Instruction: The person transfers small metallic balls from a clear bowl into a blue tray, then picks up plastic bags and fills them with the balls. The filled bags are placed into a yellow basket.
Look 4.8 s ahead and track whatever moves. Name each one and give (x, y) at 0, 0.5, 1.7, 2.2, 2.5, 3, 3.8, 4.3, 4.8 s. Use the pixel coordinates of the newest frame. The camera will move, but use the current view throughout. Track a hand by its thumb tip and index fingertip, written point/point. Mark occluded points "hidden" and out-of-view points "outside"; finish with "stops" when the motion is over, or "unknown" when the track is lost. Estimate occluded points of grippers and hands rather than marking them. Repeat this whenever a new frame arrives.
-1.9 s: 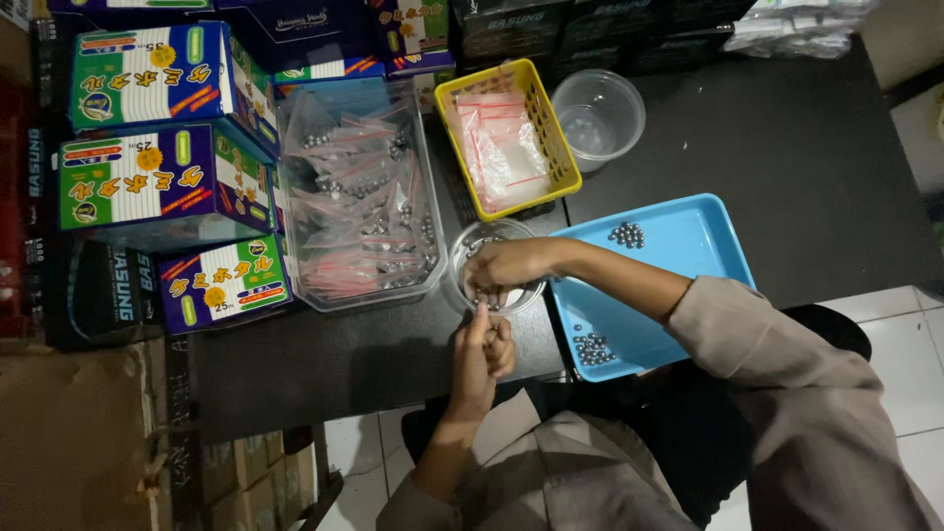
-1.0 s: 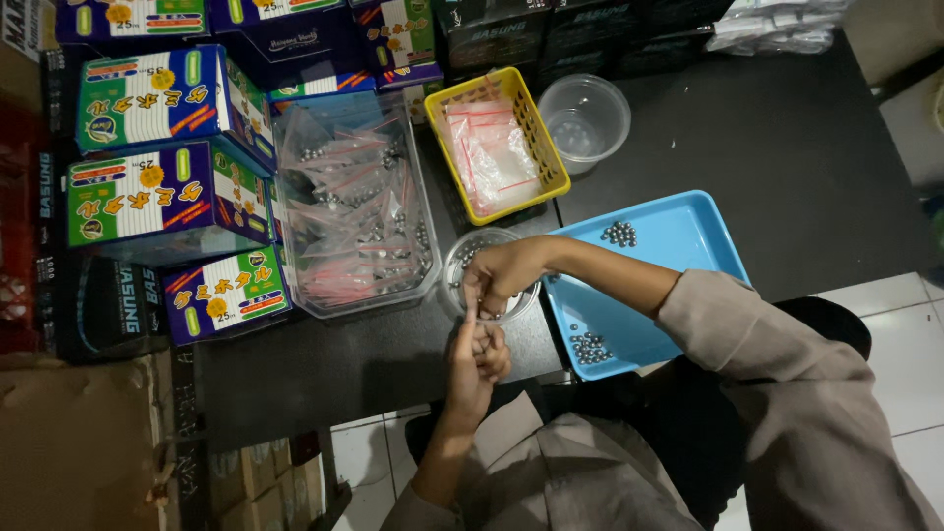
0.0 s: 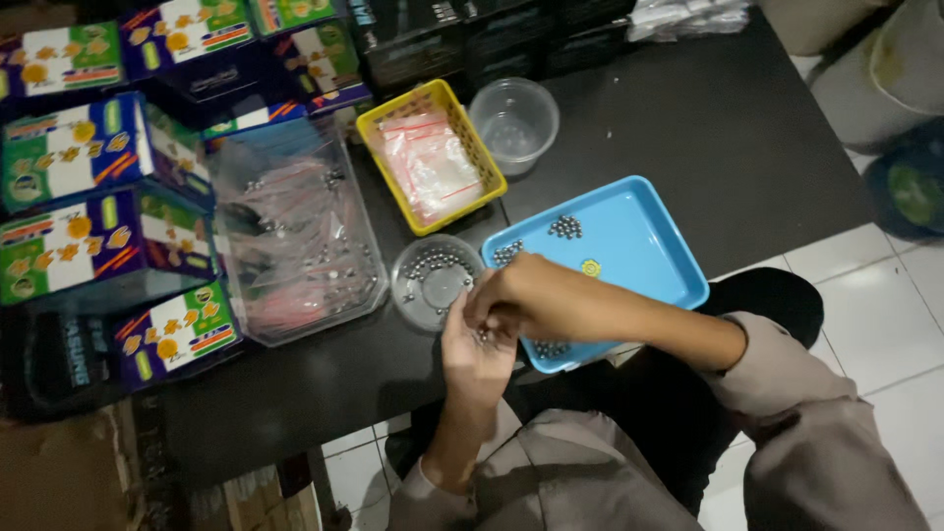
handful of small metal balls: (485, 333) (498, 326) hidden (590, 239) (587, 233) hidden hidden hidden hidden
handful of small metal balls: (435, 264) (435, 264) (435, 264) (435, 264) (435, 264) (439, 277) (440, 321) (438, 308) (437, 295)
left hand: (462, 286)/(479, 289) (479, 286)/(502, 262) (512, 277)/(547, 250) (519, 289)/(521, 246) (458, 346)/(429, 327) (464, 339)/(436, 348) (457, 332)/(450, 350) (462, 325)/(462, 336) (464, 319)/(444, 340)
right hand: (478, 330)/(473, 328) (570, 234)/(571, 228) (553, 328)/(536, 327) (595, 246)/(591, 233) (587, 232)/(589, 225) (545, 254)/(539, 238) (462, 319)/(426, 301) (447, 318)/(422, 323) (428, 278)/(414, 285)

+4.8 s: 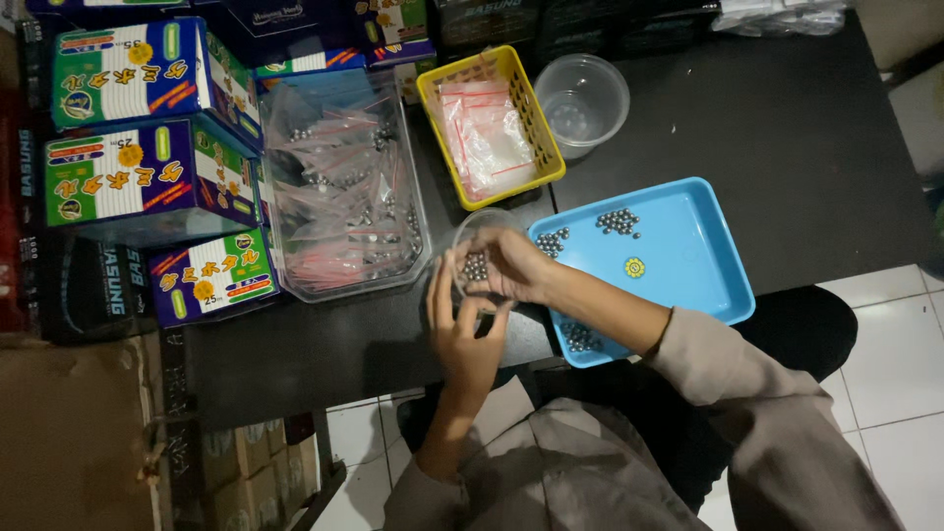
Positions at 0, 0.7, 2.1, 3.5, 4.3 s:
handful of small metal balls: (476, 267) (511, 263) (633, 352) (585, 328) (613, 332)
left hand: (505, 296)/(484, 314) (512, 340)/(453, 300) (624, 292)/(665, 273) (576, 295)/(600, 264) (602, 298)/(634, 267)
right hand: (471, 249)/(455, 254) (507, 230)/(485, 237) (658, 357)/(654, 350) (665, 314)/(660, 319) (691, 324)/(664, 301)

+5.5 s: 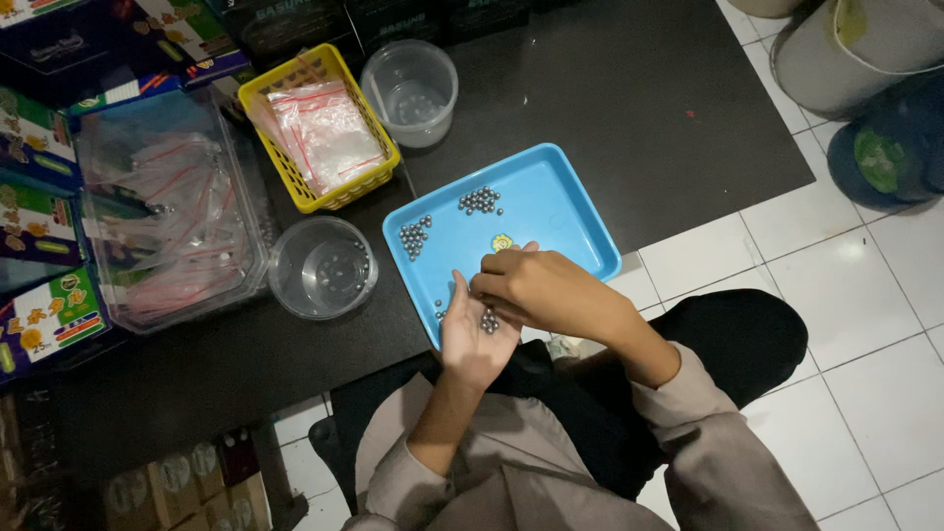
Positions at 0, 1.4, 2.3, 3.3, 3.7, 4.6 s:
handful of small metal balls: (488, 320) (457, 314) (478, 318) (459, 315) (470, 330) (464, 323)
left hand: (452, 264)/(491, 266) (434, 272)/(465, 241) (446, 264)/(487, 251) (429, 269)/(467, 237) (438, 270)/(485, 239) (435, 271)/(473, 240)
right hand: (498, 306)/(488, 296) (529, 268)/(512, 275) (488, 301)/(482, 293) (500, 303)/(482, 294) (483, 330)/(479, 322) (539, 295)/(524, 287)

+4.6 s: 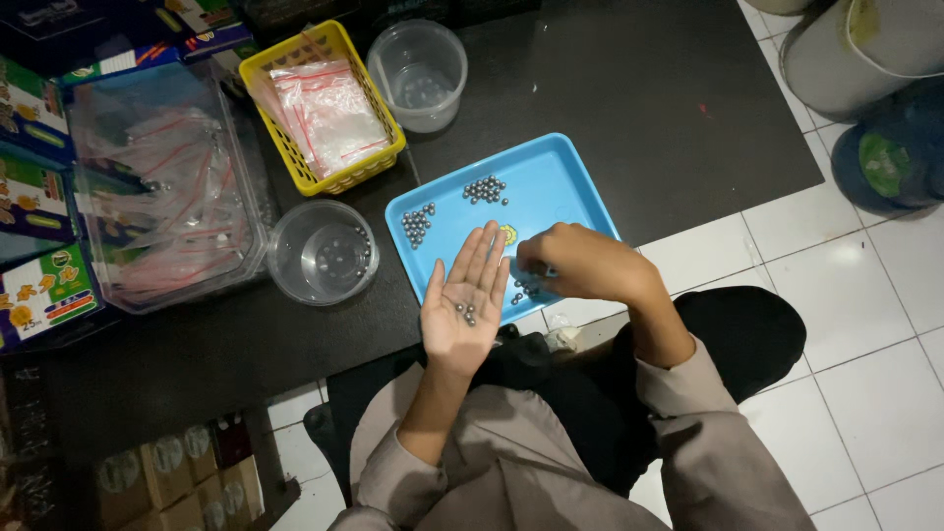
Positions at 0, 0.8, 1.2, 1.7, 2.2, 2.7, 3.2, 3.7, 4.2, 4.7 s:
clear round plastic bowl: (323, 252) (323, 252) (323, 252) (323, 252) (323, 252) (323, 252) (323, 252) (323, 252) (344, 260) (342, 283)
handful of small metal balls: (466, 313) (487, 315) (468, 306) (474, 304) (498, 296) (522, 288) stops
handful of small metal balls: hidden hidden hidden hidden hidden hidden (363, 253) (363, 253) (369, 265) (349, 294)
left hand: (438, 259)/(478, 229) (446, 258)/(504, 232) (431, 259)/(464, 233) (436, 256)/(475, 226) (437, 257)/(474, 219) (420, 269)/(444, 226) (327, 338)/(315, 322) (354, 312)/(327, 289) (357, 305)/(348, 317) (363, 319)/(347, 338)
right hand: (543, 287)/(528, 278) (498, 321)/(489, 314) (546, 290)/(545, 287) (535, 276)/(519, 268) (483, 315)/(483, 317) (532, 281)/(521, 279) (502, 236)/(489, 230) (484, 221)/(471, 223) (523, 282)/(512, 273) (363, 272)/(349, 266)

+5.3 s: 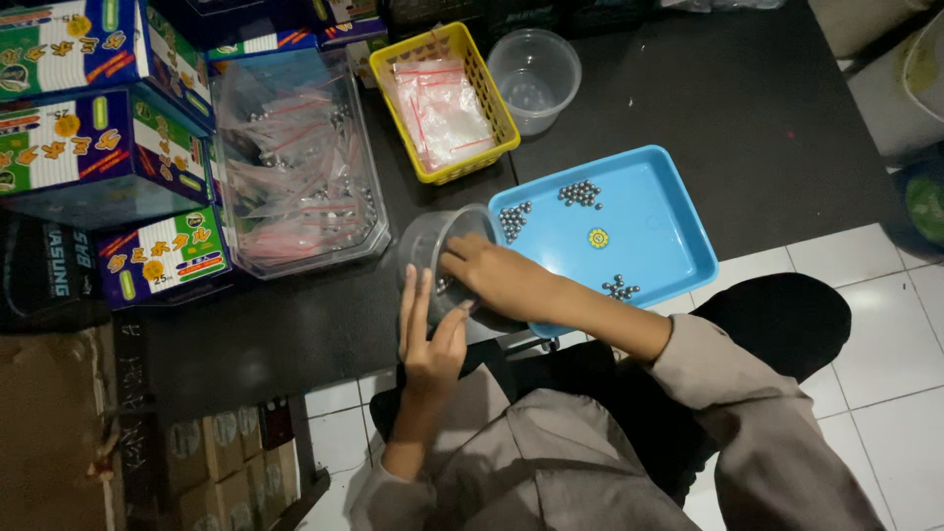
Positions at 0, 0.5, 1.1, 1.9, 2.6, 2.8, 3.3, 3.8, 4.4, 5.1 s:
handful of small metal balls: (444, 282) (447, 288) (442, 262) (435, 238) (505, 310) (525, 308) (565, 300) (551, 299) (556, 297) (565, 295)
left hand: (467, 298)/(465, 313) (468, 292)/(469, 305) (461, 294)/(452, 305) (419, 342)/(390, 291) (489, 261)/(505, 241) (517, 256)/(549, 229) (576, 258)/(621, 237) (549, 258)/(579, 232) (553, 255)/(584, 229) (575, 253)/(610, 226)
right hand: (472, 287)/(442, 260) (461, 295)/(412, 278) (424, 249)/(410, 253) (437, 254)/(421, 262) (520, 316)/(532, 315) (556, 313)/(553, 311) (585, 317)/(583, 321) (650, 271)/(647, 270) (639, 274)/(635, 273) (582, 315)/(582, 317)

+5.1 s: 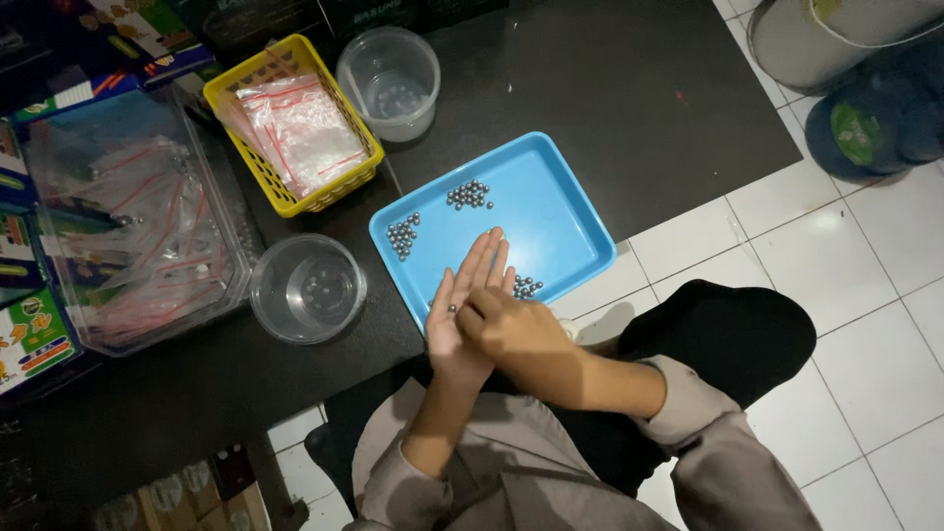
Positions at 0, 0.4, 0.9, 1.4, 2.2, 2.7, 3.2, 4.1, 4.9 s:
clear round plastic bowl: (308, 289) (308, 289) (308, 289) (308, 289) (308, 289) (308, 289) (308, 289) (310, 285) (362, 313)
handful of small metal balls: (453, 310) (461, 312) (453, 310) (442, 309) (444, 306) (448, 306) (425, 314) hidden hidden
left hand: (449, 267)/(485, 231) (444, 268)/(478, 235) (437, 270)/(464, 236) (432, 271)/(464, 232) (429, 269)/(455, 234) (438, 268)/(472, 235) (400, 279)/(422, 244) (270, 344)/(285, 363) (286, 333)/(277, 378)
right hand: (477, 326)/(477, 328) (490, 326)/(488, 308) (542, 283)/(539, 273) (466, 325)/(459, 315) (476, 306)/(481, 304) (463, 323)/(479, 324) (526, 274)/(521, 264) (360, 293)/(325, 293) (340, 345)/(355, 336)

